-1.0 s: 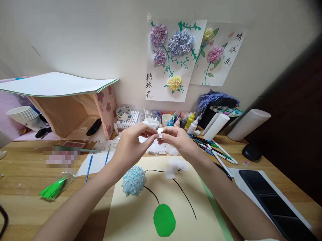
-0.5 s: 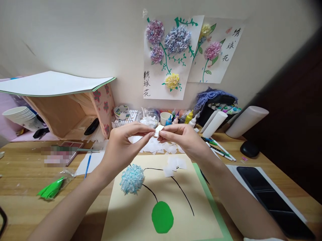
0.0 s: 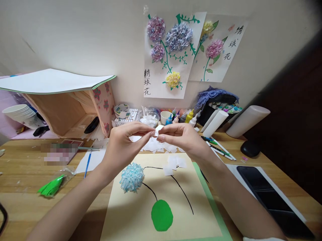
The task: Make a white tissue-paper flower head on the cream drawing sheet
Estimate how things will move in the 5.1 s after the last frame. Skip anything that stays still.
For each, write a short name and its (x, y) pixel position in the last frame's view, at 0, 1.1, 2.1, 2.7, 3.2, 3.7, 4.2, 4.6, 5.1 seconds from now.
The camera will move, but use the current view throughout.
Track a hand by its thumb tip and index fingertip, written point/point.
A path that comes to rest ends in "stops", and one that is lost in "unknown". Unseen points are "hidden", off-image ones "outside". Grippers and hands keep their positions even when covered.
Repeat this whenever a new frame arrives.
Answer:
white tissue-paper square: (158, 131) (156, 134) (152, 133) (152, 135) (153, 135) (156, 136) (158, 129) (155, 132) (153, 134)
left hand: (154, 134)/(157, 133) (155, 136)/(160, 137) (154, 128)/(153, 132) (153, 132)/(151, 131) (151, 133)/(150, 135) (153, 136)/(153, 137) (141, 128)/(140, 129) (145, 131)/(145, 132) (150, 133)/(151, 132)
right hand: (159, 137)/(155, 134) (156, 135)/(154, 137) (153, 134)/(150, 133) (153, 138)/(146, 126) (155, 134)/(149, 128) (156, 133)/(153, 135) (160, 127)/(160, 128) (157, 129)/(155, 131) (154, 132)/(150, 130)

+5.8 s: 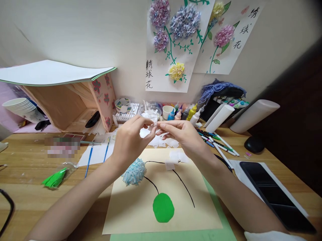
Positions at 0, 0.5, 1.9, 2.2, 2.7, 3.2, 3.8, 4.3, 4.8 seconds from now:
white tissue-paper square: (170, 165) (170, 165) (170, 165) (170, 165) (170, 165) (169, 167) (165, 151) (167, 143) (164, 139)
left hand: (154, 127)/(154, 126) (151, 125)/(153, 127) (153, 124)/(154, 127) (140, 122)/(140, 126) (143, 126)/(142, 125) (156, 135)/(154, 141) (159, 144)/(157, 151) (161, 140)/(160, 143) (158, 137)/(158, 138)
right hand: (159, 123)/(153, 125) (157, 128)/(153, 123) (159, 129)/(158, 121) (161, 133)/(158, 130) (175, 164)/(171, 165) (175, 168)/(172, 166) (167, 151)/(165, 153) (165, 138)/(163, 141) (163, 140)/(159, 139)

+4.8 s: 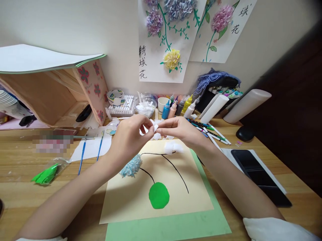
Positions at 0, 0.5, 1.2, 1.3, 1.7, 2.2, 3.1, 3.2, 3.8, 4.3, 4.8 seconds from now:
white tissue-paper square: (155, 127) (154, 127) (156, 125) (157, 125) (158, 125) (157, 126) (155, 119) (155, 118) (159, 120) (152, 122) (151, 118)
left hand: (152, 128)/(152, 129) (151, 128)/(153, 129) (155, 126)/(155, 127) (155, 127)/(155, 128) (157, 127)/(159, 127) (156, 127)/(158, 130) (147, 119)/(147, 123) (146, 118)/(146, 121) (141, 115)/(141, 119) (153, 121)/(150, 126) (144, 117)/(142, 121)
right hand: (157, 131)/(153, 130) (157, 129)/(152, 127) (157, 127)/(157, 126) (156, 127)/(157, 127) (157, 125)/(158, 127) (157, 126)/(159, 128) (161, 124)/(164, 126) (161, 123)/(165, 125) (165, 121)/(166, 124) (155, 122)/(157, 125) (158, 118)/(161, 123)

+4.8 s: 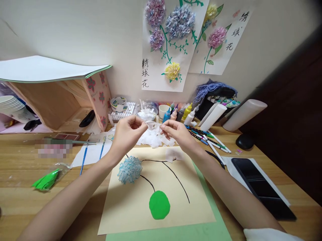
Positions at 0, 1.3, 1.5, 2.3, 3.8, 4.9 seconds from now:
white tissue-paper square: (153, 126) (157, 133) (157, 133) (157, 131) hidden hidden
left hand: (147, 125)/(145, 128) (159, 131)/(156, 134) (157, 132)/(155, 136) (137, 123)/(137, 127) (163, 146)/(160, 150) (164, 144)/(164, 148)
right hand: (160, 125)/(162, 130) (157, 131)/(157, 133) (157, 130)/(158, 133) (161, 131)/(162, 133) (164, 144)/(165, 147) (166, 143)/(166, 147)

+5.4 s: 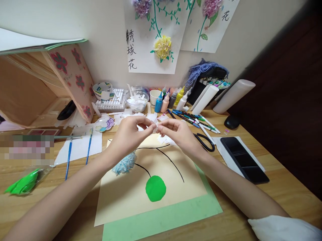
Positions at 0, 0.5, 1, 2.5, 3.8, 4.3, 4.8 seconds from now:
left hand: (155, 126)/(156, 130) (155, 125)/(156, 130) (155, 126)/(156, 131) (136, 124)/(133, 126) (156, 127)/(156, 131) (158, 129)/(157, 132) (152, 128)/(152, 130)
right hand: (156, 127)/(155, 129) (159, 126)/(156, 131) (158, 126)/(157, 131) (165, 123)/(166, 125) (158, 126)/(159, 126) (158, 127)/(158, 129) (165, 123)/(167, 125)

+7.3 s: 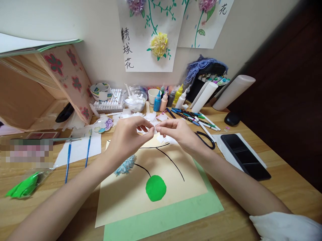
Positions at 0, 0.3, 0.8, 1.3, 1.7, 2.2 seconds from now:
left hand: (153, 130)/(154, 131) (153, 128)/(154, 131) (154, 129)/(154, 131) (158, 129)/(156, 133) (151, 125)/(151, 129) (134, 119)/(133, 123)
right hand: (155, 129)/(154, 131) (156, 128)/(154, 129) (155, 129)/(155, 130) (156, 127)/(157, 129) (156, 126)/(159, 128) (159, 123)/(160, 126)

